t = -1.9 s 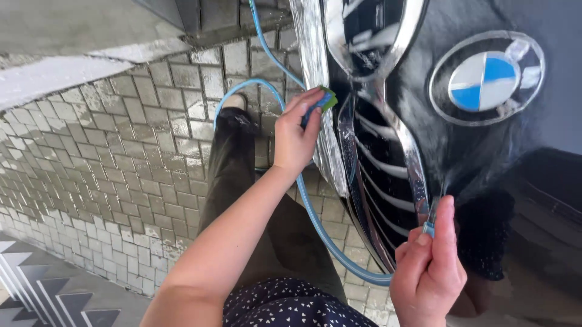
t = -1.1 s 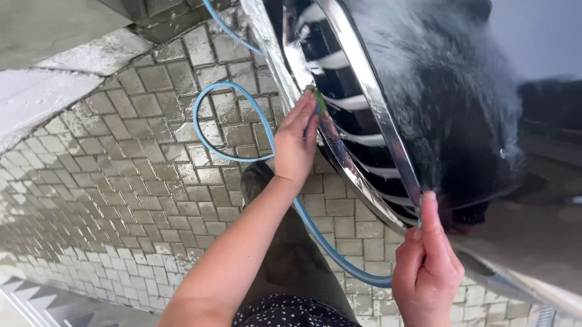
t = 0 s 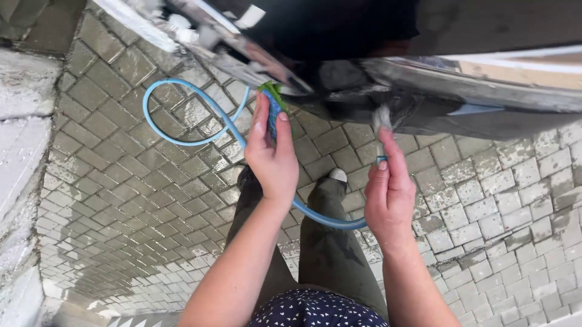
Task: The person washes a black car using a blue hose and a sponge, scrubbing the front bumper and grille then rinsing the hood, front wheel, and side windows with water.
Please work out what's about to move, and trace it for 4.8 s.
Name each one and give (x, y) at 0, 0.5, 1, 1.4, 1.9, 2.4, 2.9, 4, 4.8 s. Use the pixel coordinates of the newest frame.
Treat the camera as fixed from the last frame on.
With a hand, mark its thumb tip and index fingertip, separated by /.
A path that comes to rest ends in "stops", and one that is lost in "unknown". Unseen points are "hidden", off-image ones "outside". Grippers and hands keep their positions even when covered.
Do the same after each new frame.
light blue garden hose: (309, 213) (410, 210) (467, 200) (539, 200) outside outside outside outside outside
blue and green sponge: (272, 102) (410, 104) (467, 114) (484, 115) outside outside outside outside outside
left hand: (283, 118)/(263, 97) (404, 115)/(415, 107) (459, 123)/(475, 114) (477, 123)/(489, 113) outside outside outside outside outside
right hand: (387, 164)/(381, 131) (501, 173)/(503, 144) (581, 180)/outside outside outside outside outside outside outside

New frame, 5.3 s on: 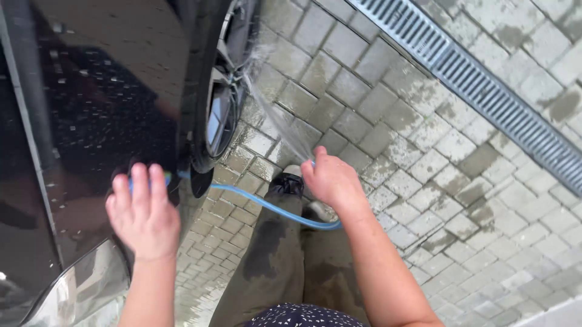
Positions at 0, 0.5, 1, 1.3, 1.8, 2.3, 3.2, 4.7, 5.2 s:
light blue garden hose: (264, 203) (279, 161) (278, 136) (267, 133) (257, 143) (250, 164) (255, 164) (298, 147) (299, 148)
blue and green sponge: (155, 180) (139, 140) (126, 123) (163, 158) (172, 170) (196, 182) (210, 154) (202, 179) (199, 172)
left hand: (153, 196)/(156, 167) (146, 150)/(122, 127) (149, 133)/(101, 120) (179, 161)/(143, 160) (185, 172)/(152, 176) (210, 174)/(193, 165) (219, 162)/(199, 158) (207, 186)/(192, 181) (204, 179)/(189, 174)
right hand: (311, 162)/(319, 165) (318, 102)/(322, 94) (303, 71)/(317, 62) (292, 78)/(294, 67) (269, 95)/(259, 91) (267, 122)/(260, 118) (250, 108)/(269, 110) (324, 10)/(338, 33) (306, 36)/(323, 42)

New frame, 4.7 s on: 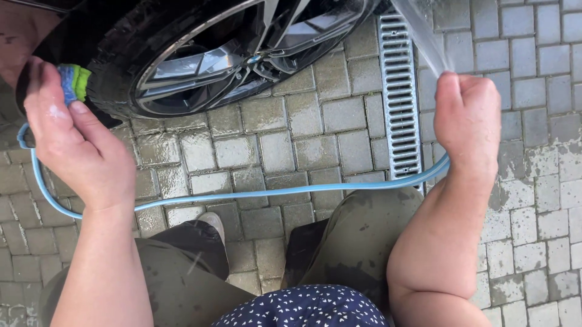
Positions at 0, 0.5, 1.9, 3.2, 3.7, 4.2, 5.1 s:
light blue garden hose: (264, 193) (246, 195) (134, 236) (147, 227) (202, 208) (264, 195) (256, 188)
blue and green sponge: (73, 84) (82, 72) (32, 157) outside outside outside (157, 85)
left hand: (66, 103)/(47, 65) (77, 91)/(58, 53) (17, 186)/(9, 145) outside outside outside (140, 106)/(133, 67)
right hand: (449, 81)/(452, 114) (362, 102)/(368, 125) (183, 119)/(159, 83) (195, 149)/(174, 118) (283, 102)/(304, 114) (379, 119)/(391, 149) (427, 104)/(410, 130)

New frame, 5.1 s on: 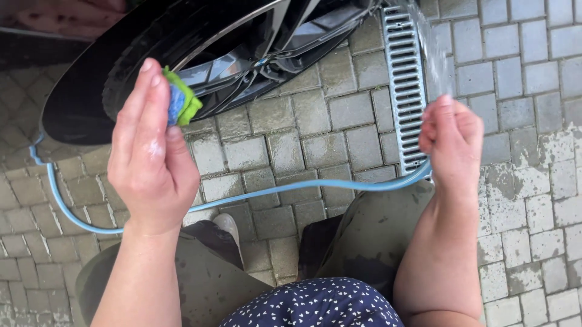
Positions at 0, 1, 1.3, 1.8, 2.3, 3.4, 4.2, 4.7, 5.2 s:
light blue garden hose: (273, 191) (295, 181) (279, 205) hidden hidden hidden hidden hidden hidden
blue and green sponge: (180, 100) (271, 120) (149, 161) hidden hidden hidden hidden hidden hidden
left hand: (165, 121)/(158, 84) (257, 137)/(270, 109) (136, 228)/(79, 141) unknown
right hand: (443, 97)/(427, 125) (453, 158)/(435, 184) (518, 173)/(521, 200) unknown

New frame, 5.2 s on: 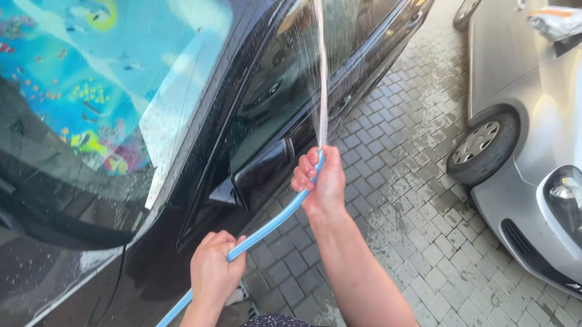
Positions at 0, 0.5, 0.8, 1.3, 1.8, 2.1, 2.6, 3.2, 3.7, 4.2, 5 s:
light blue garden hose: (266, 231) (248, 205) (249, 204) (245, 214) (239, 225) (247, 233) (272, 255) (294, 280) (271, 259) (228, 244) (154, 256)
left hand: (245, 239)/(233, 266) (232, 223)/(229, 233) (233, 221)/(230, 234) (231, 225)/(225, 246) (227, 236)/(224, 251) (229, 244)/(224, 263) (250, 266)/(248, 279) (273, 286)/(266, 310) (248, 274)/(237, 296) (181, 276)/(172, 295) (105, 305)/outside
right hand: (318, 151)/(317, 163) (289, 133)/(288, 142) (295, 136)/(294, 143) (305, 146)/(304, 155) (296, 150)/(296, 158) (297, 151)/(300, 161) (307, 165)/(313, 178) (337, 190)/(345, 198) (328, 173)/(332, 184) (288, 151)/(291, 160) (187, 130)/(194, 139)

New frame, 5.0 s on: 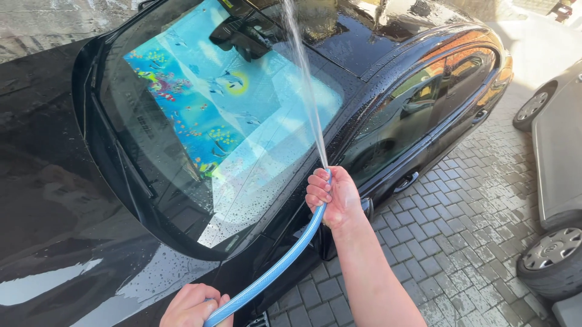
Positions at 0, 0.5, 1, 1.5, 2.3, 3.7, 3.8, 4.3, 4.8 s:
light blue garden hose: (282, 266) (273, 251) (311, 264) outside outside outside outside outside outside
left hand: (235, 299)/(225, 317) (225, 290)/(215, 301) (250, 292)/(240, 313) outside outside outside outside outside outside
right hand: (322, 172)/(329, 179) (321, 169)/(326, 176) (376, 204)/(379, 212) (421, 293)/(423, 302) outside outside outside outside outside

